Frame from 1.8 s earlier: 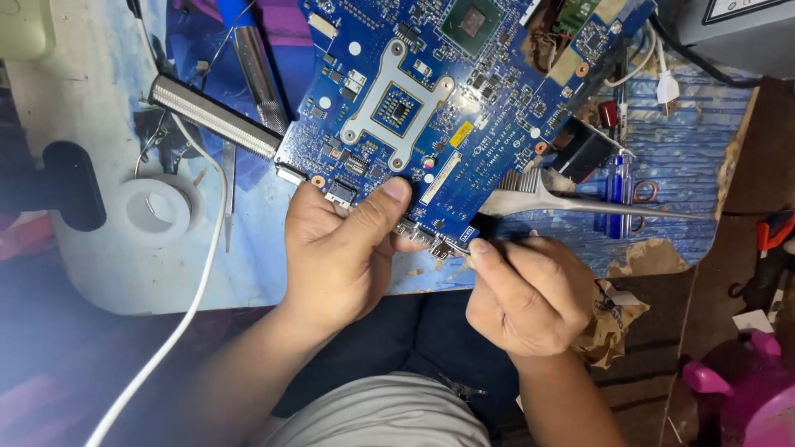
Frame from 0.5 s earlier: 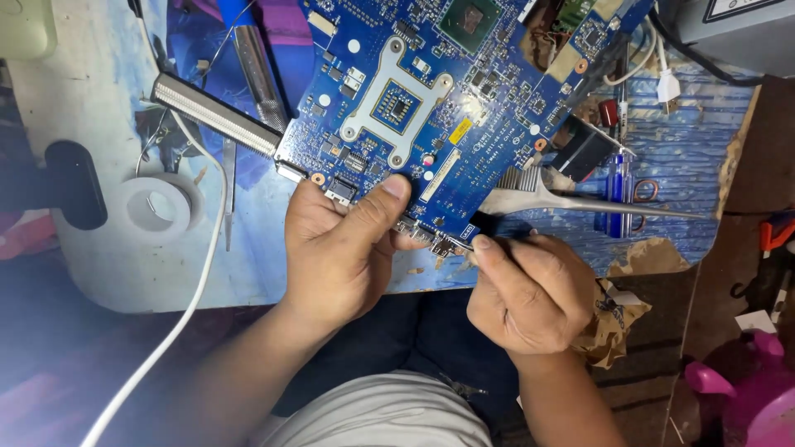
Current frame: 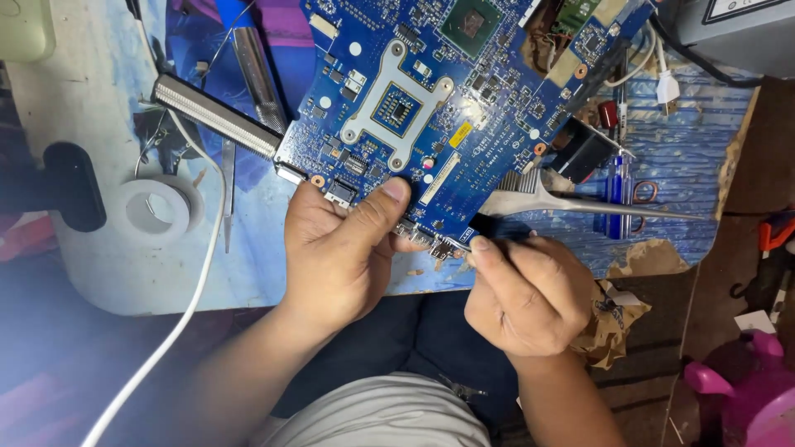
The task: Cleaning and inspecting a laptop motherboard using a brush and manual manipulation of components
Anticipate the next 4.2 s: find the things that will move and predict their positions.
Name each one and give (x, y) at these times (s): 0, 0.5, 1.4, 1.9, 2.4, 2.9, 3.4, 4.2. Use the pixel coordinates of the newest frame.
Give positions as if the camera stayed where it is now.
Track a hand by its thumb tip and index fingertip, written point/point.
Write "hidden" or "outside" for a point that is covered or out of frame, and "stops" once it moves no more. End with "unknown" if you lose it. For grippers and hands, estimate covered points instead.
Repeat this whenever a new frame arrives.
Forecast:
left hand: (404, 189)/(398, 142) (405, 190)/(401, 151) (410, 189)/(407, 148) (408, 190)/(410, 153) (410, 191)/(411, 157) (408, 190)/(407, 152) stops

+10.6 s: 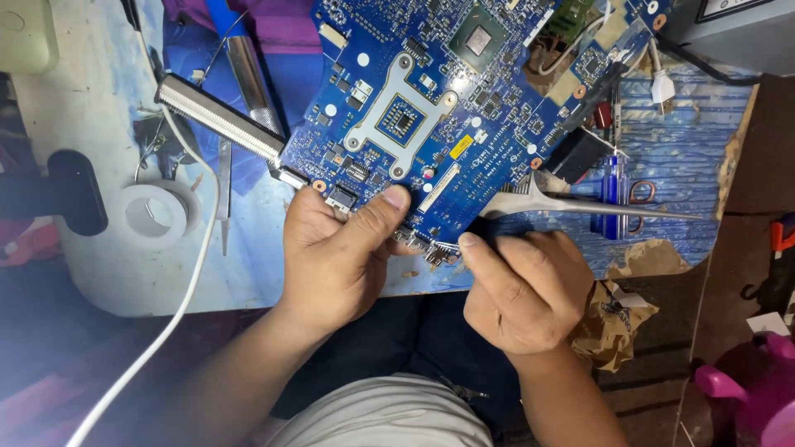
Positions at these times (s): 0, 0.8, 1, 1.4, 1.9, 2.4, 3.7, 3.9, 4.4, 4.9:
left hand: (403, 194)/(404, 164) (402, 194)/(406, 158) (402, 193)/(402, 152) stops

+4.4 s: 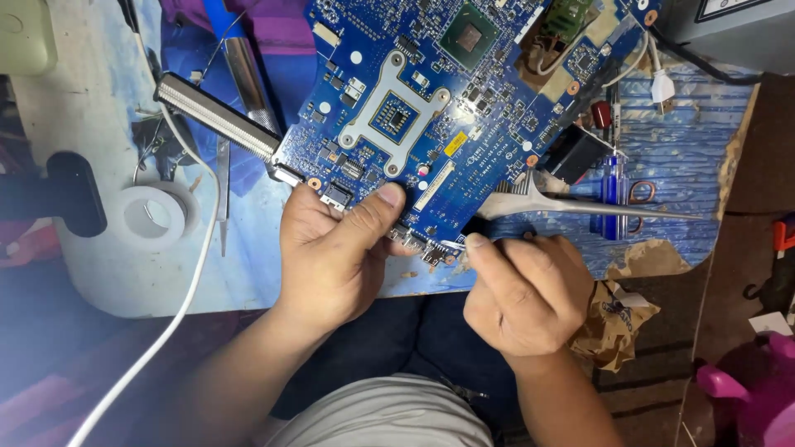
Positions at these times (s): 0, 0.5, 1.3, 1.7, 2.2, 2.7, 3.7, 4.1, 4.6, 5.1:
left hand: (398, 193)/(398, 149) (399, 194)/(397, 153) (399, 192)/(401, 157) (398, 193)/(396, 152) (397, 192)/(396, 155) (398, 193)/(400, 157) (399, 194)/(399, 159) (400, 196)/(402, 154) (398, 198)/(403, 185) (398, 196)/(404, 169)
right hand: (492, 247)/(471, 242) (491, 248)/(466, 242) (491, 249)/(468, 240) (484, 247)/(464, 240) (487, 249)/(467, 241) (493, 248)/(468, 242) (502, 250)/(469, 243) (497, 249)/(493, 239) (477, 256)/(479, 244) (478, 252)/(477, 239)

